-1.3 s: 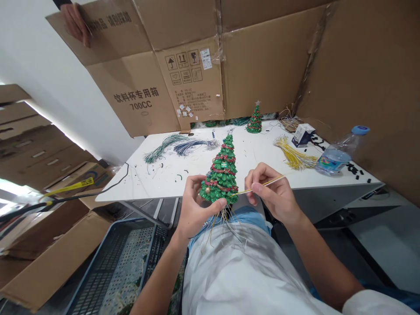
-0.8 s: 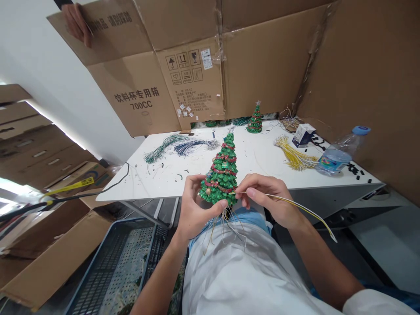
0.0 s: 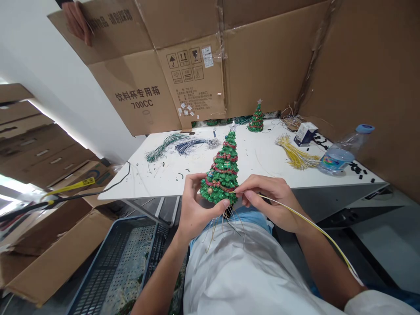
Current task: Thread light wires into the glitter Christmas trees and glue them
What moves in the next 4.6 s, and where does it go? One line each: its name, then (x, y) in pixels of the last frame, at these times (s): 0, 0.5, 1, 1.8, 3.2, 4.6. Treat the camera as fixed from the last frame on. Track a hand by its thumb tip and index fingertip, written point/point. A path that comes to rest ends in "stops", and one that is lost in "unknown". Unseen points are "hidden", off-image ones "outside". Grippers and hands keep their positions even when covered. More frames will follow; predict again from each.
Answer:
green glitter Christmas tree: (223, 173) (223, 172) (222, 172) (221, 171) (221, 169) (254, 135)
yellow and white light wire: (307, 220) (302, 238) (290, 241) (280, 233) (284, 224) (298, 181)
left hand: (229, 200)/(208, 179) (230, 199)/(207, 178) (230, 199)/(207, 176) (226, 197)/(206, 176) (228, 198)/(204, 174) (259, 163)/(236, 143)
right hand: (246, 193)/(236, 196) (246, 196)/(235, 198) (245, 197)/(235, 199) (240, 196)/(231, 197) (239, 191)/(237, 192) (264, 159)/(267, 157)

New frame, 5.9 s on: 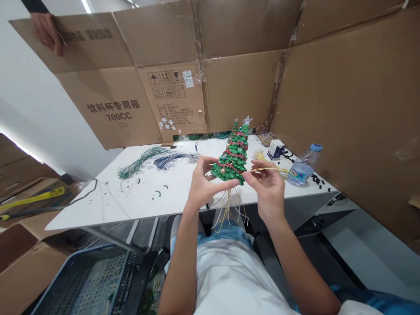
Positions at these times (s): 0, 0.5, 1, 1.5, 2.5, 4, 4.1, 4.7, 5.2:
green glitter Christmas tree: (234, 156) (234, 163) (238, 164) (237, 165) (243, 162) (234, 167) stops
yellow and white light wire: (268, 169) (252, 189) (237, 207) (243, 213) (257, 200) (252, 220) (252, 220) (258, 224) (257, 227)
left hand: (238, 183)/(218, 165) (241, 181)/(223, 162) (236, 177)/(234, 173) (238, 176)/(239, 177) (213, 173)/(212, 180) (237, 175)/(241, 179) (237, 175)/(240, 178) (238, 175)/(240, 183) (237, 178)/(240, 184)
right hand: (244, 173)/(252, 162) (245, 167)/(224, 167) (255, 163)/(227, 163) (252, 164)/(227, 165) (261, 160)/(230, 166) (251, 166)/(225, 163) (250, 166)/(224, 164) (251, 167)/(223, 165) (248, 166)/(223, 164)

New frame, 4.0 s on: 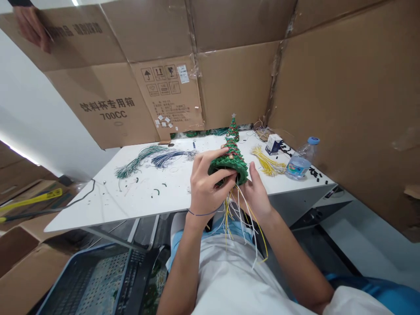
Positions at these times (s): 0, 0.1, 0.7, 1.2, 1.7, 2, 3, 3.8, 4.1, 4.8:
yellow and white light wire: (249, 214) (250, 214) (256, 218) (254, 222) (251, 221) (251, 222) (250, 224) stops
right hand: (248, 161)/(222, 159) (247, 161)/(221, 160) (248, 162)/(219, 161) (244, 161)/(219, 160) (242, 162)/(218, 161) (244, 163)/(220, 159) (243, 166)/(218, 164) (242, 166)/(219, 165) (244, 167)/(219, 164) (242, 168)/(223, 171)

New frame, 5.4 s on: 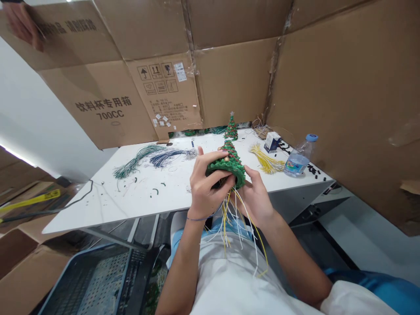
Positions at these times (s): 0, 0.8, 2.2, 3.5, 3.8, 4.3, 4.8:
green glitter Christmas tree: (229, 164) (230, 164) hidden (175, 169) stops
white hot glue gun: hidden (191, 187) (200, 188) (208, 179) stops
left hand: (232, 172)/(234, 177) (236, 180)/(239, 177) unknown
right hand: (240, 164)/(220, 164) (243, 163)/(225, 163) (200, 197)/(205, 186) (207, 185)/(202, 190) (207, 185)/(202, 192) (206, 186)/(203, 193) (205, 186)/(206, 195)

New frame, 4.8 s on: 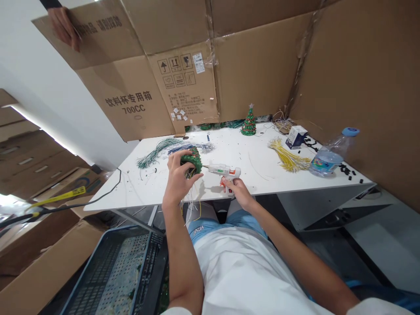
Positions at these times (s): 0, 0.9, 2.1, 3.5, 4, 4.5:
green glitter Christmas tree: (192, 160) (192, 158) (217, 147) (255, 159) stops
white hot glue gun: (224, 171) (224, 172) hidden (229, 183) stops
left hand: (203, 174)/(197, 172) (204, 171)/(197, 170) (226, 185)/(213, 164) (248, 174)/(249, 176) (247, 172)/(247, 176) (250, 171)/(248, 175)
right hand: (222, 178)/(222, 187) (222, 177)/(218, 182) (217, 188)/(218, 183) (264, 164)/(249, 151) stops

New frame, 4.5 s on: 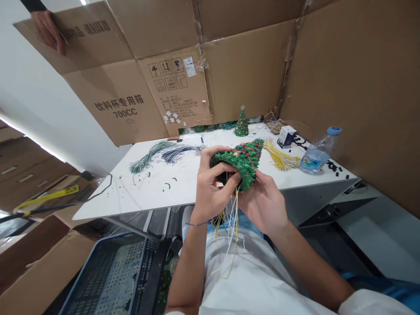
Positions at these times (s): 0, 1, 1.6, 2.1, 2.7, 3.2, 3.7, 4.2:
left hand: (240, 173)/(238, 176) (237, 173)/(237, 179) (236, 174)/(236, 177) (236, 174)/(236, 176) (236, 174)/(236, 176) (253, 184)/(239, 179) (253, 188)/(242, 177) (251, 192)/(240, 180)
right hand: (251, 166)/(236, 155) (255, 164)/(238, 162) (251, 166)/(237, 165) (252, 165)/(236, 161) (252, 166)/(237, 157) (252, 167)/(239, 154) stops

